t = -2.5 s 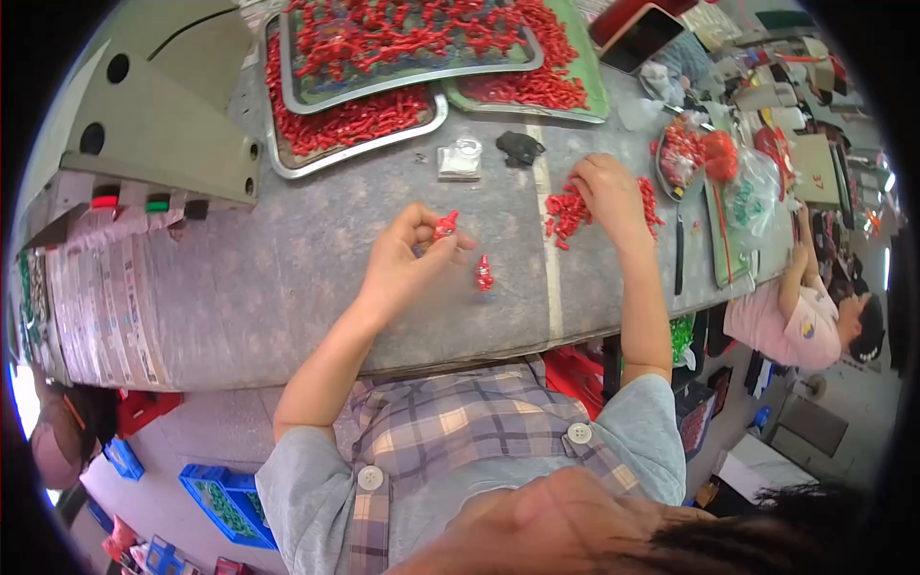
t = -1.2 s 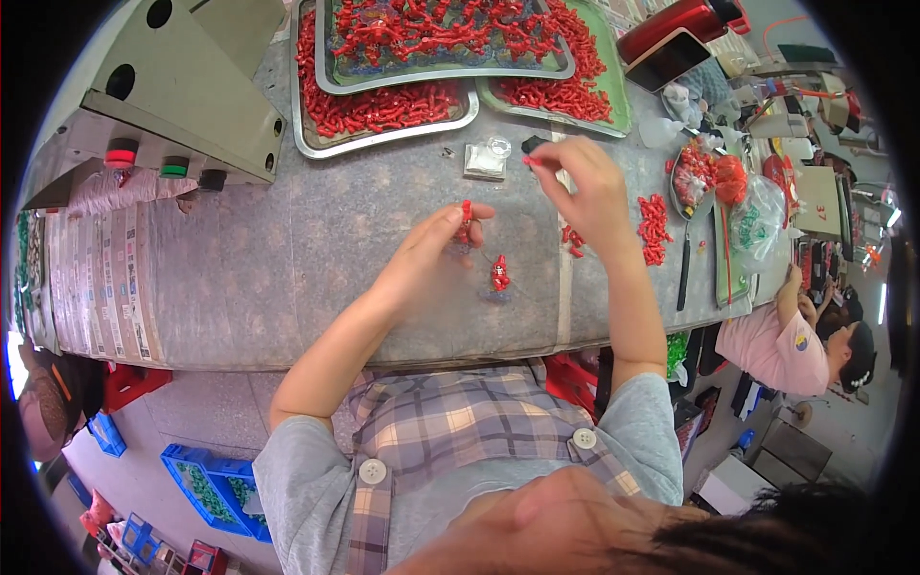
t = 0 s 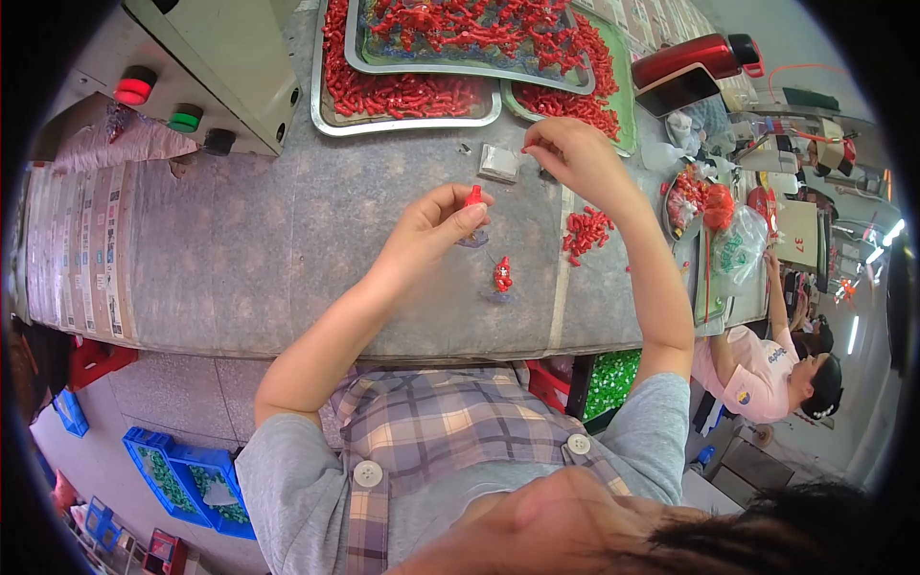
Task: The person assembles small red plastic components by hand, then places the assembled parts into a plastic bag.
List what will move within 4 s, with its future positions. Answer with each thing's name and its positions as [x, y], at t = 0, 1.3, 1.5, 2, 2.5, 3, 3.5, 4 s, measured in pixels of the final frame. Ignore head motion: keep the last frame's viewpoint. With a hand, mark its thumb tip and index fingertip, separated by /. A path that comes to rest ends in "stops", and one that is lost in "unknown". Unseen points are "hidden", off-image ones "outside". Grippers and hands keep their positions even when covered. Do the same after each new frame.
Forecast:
red toy figure on clear base: [476, 210] [498, 231] [498, 234] [500, 258] [503, 277] [505, 281] stops
small red plastic toy arm: [525, 149] [524, 234] [522, 236] [524, 263] [523, 280] [523, 285] stops
left hand: [481, 205]/[488, 203] [492, 227]/[509, 213] [493, 235]/[508, 223] [495, 265]/[503, 242] [498, 292]/[508, 270] [499, 288]/[502, 275] [508, 282]/[500, 279] [506, 286]/[500, 283]
right hand: [535, 150]/[535, 141] [529, 241]/[533, 228] [527, 241]/[531, 231] [530, 267]/[535, 253] [533, 286]/[538, 276] [530, 289]/[538, 279] [523, 292]/[533, 284] [522, 295]/[533, 287]

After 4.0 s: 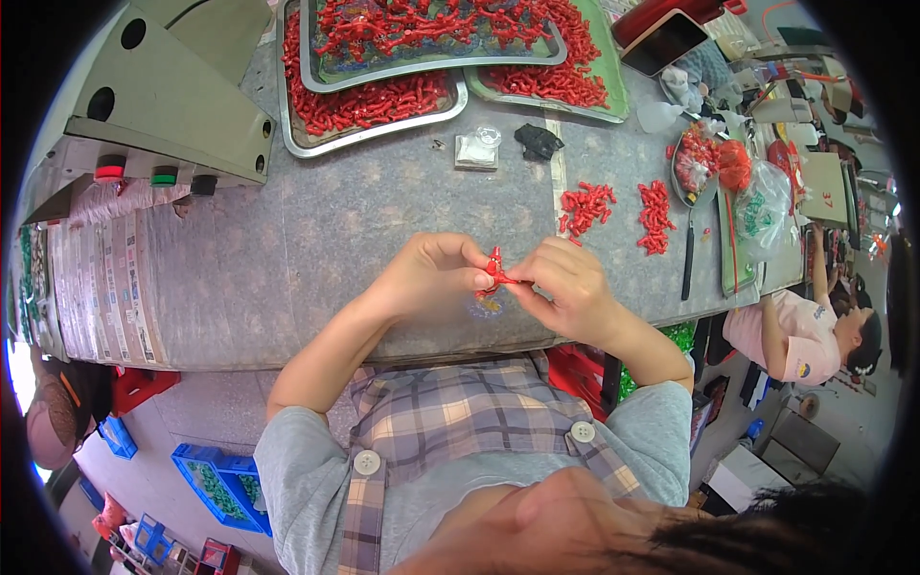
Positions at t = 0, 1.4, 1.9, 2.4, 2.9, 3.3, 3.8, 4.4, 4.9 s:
small red plastic toy arm: [510, 280] [504, 250] [504, 247] [504, 274] [501, 292] [503, 297] [507, 295] [508, 288] [511, 288]
left hand: [491, 279]/[487, 276] [479, 245]/[490, 258] [479, 242]/[491, 255] [480, 266]/[482, 269] [486, 290]/[486, 283] [486, 303]/[486, 284] [492, 306]/[496, 288] [490, 293]/[492, 273] [493, 292]/[491, 277]
right hand: [512, 286]/[521, 276] [504, 257]/[512, 248] [502, 254]/[513, 248] [504, 285]/[516, 272] [511, 294]/[516, 288] [515, 297]/[517, 293] [520, 290]/[524, 291] [523, 289]/[520, 280] [515, 288]/[519, 279]

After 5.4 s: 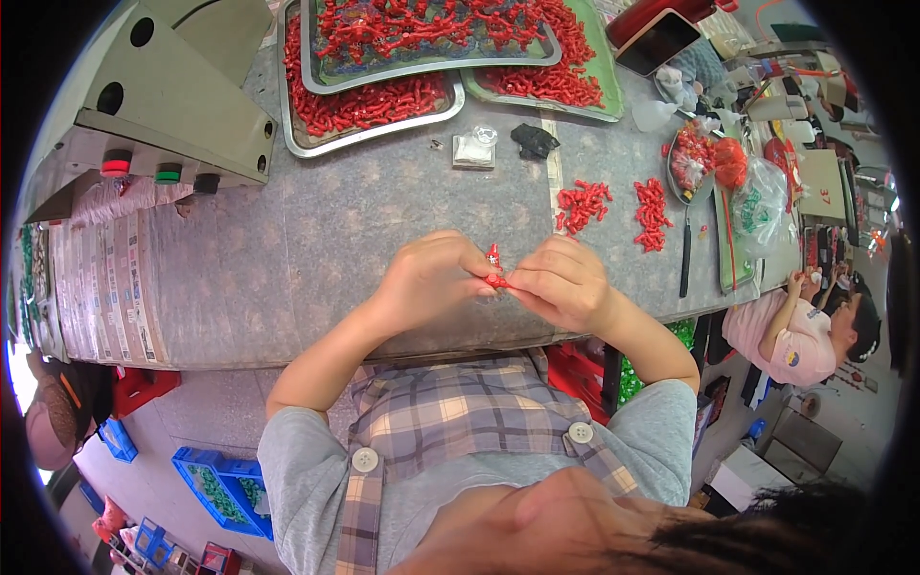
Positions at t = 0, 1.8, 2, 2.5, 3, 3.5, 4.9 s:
red toy figure on clear base: [493, 282] hidden [482, 276] [484, 279] [488, 283] [490, 280] [489, 263]
small red plastic toy arm: [506, 285] [504, 273] [501, 269] [503, 276] [501, 288] [502, 286] [504, 244]
right hand: [514, 285]/[516, 275] [506, 281]/[514, 271] [501, 278]/[509, 268] [503, 281]/[510, 271] [505, 289]/[510, 278] [506, 286]/[515, 278] [508, 246]/[500, 240]

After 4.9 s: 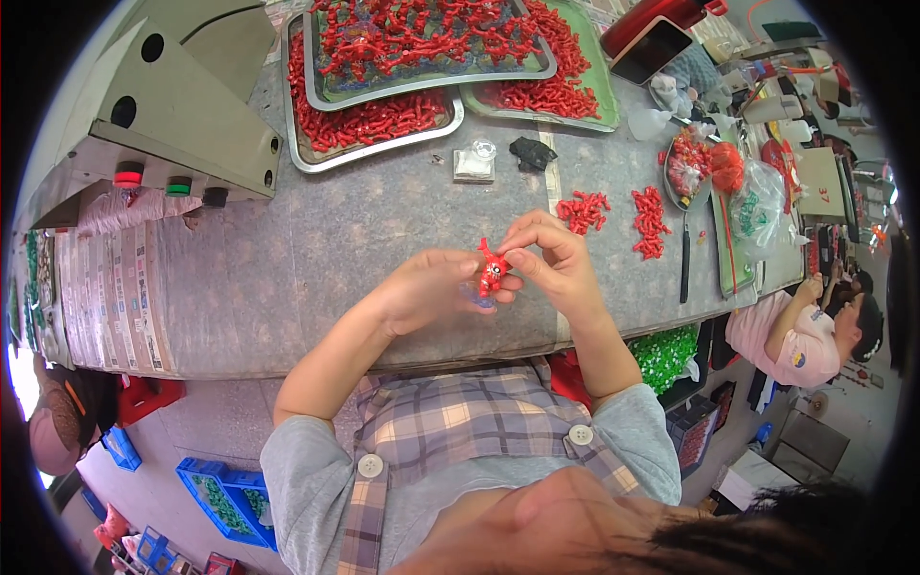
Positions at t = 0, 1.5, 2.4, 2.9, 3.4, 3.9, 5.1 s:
red toy figure on clear base: [490, 273] [456, 243] [448, 243] [441, 219] [443, 219] [447, 217] [462, 243]
small red plastic toy arm: [505, 254] [444, 232] [432, 229] [425, 210] [427, 209] [431, 205] [442, 244]
small red plastic toy arm: hidden [505, 240] [489, 251] [501, 147] [496, 147] [489, 150] [491, 246]
left hand: [478, 263]/[508, 270] [472, 257]/[467, 236] [470, 250]/[470, 243] [450, 223]/[454, 212] [444, 218]/[452, 216] [449, 220]/[451, 211] [464, 254]/[454, 236]
right hand: [509, 256]/[501, 250] [516, 230]/[506, 220] [485, 264]/[486, 241] [516, 160]/[510, 147] [506, 152]/[506, 144] [502, 155]/[499, 147] [479, 252]/[480, 237]

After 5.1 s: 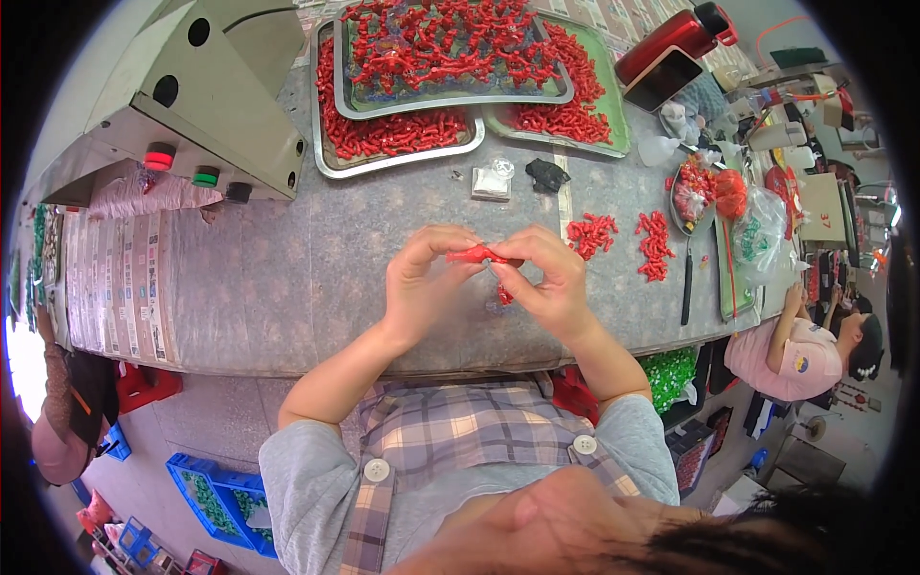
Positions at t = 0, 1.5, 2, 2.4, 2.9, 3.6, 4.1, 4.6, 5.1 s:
red toy figure on clear base: [477, 256] hidden [490, 290] [490, 293] [492, 289] [490, 283] [487, 265] [487, 265] [491, 274]
small red plastic toy arm: [459, 256] hidden [473, 293] [473, 295] [474, 292] [473, 285] [468, 265] [468, 262] [473, 258]
small red plastic toy arm: [506, 260] [514, 295] [510, 293] [513, 296] [515, 294] [518, 290] [515, 269] [511, 269] [508, 273]
right hand: [494, 266]/[496, 251] [510, 298]/[505, 285] [506, 295]/[504, 285] [507, 296]/[504, 287] [508, 294]/[507, 287] [508, 290]/[509, 284] [503, 272]/[508, 269] [504, 270]/[508, 267] [504, 281]/[509, 269]

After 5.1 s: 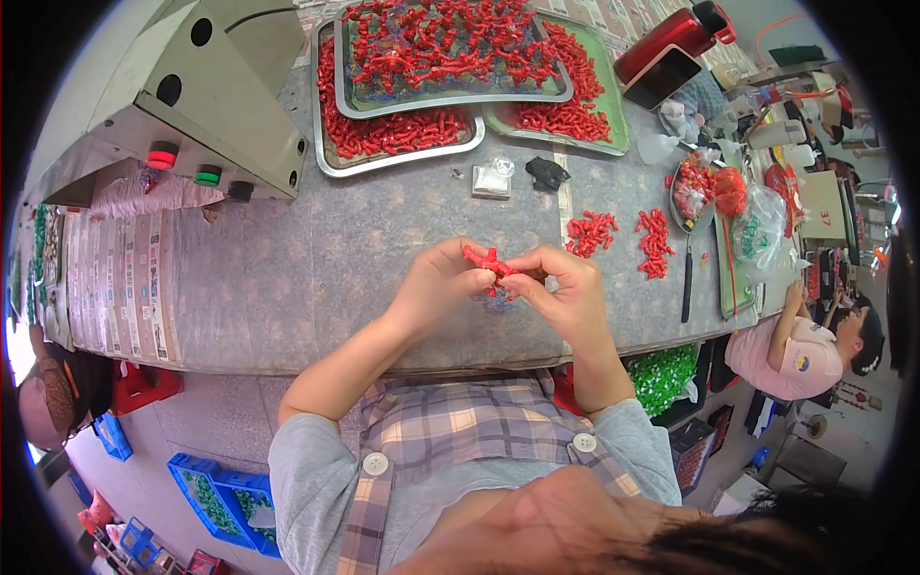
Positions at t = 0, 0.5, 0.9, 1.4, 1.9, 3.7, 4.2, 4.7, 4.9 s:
small red plastic toy arm: [473, 256] [474, 253] [471, 264] [475, 280] stops
small red plastic toy arm: [509, 270] [510, 267] [512, 274] [514, 292] [512, 290] [512, 282] stops
left hand: [494, 274]/[491, 258] [494, 272]/[492, 259] [492, 282]/[487, 260] [493, 298]/[488, 276] [499, 298]/[487, 281] [500, 290]/[491, 276] [500, 290]/[492, 276] unknown
right hand: [505, 279]/[509, 267] [504, 280]/[510, 269] [508, 282]/[511, 263] [509, 300]/[513, 285] [514, 296]/[514, 284] [512, 292]/[512, 283] unknown

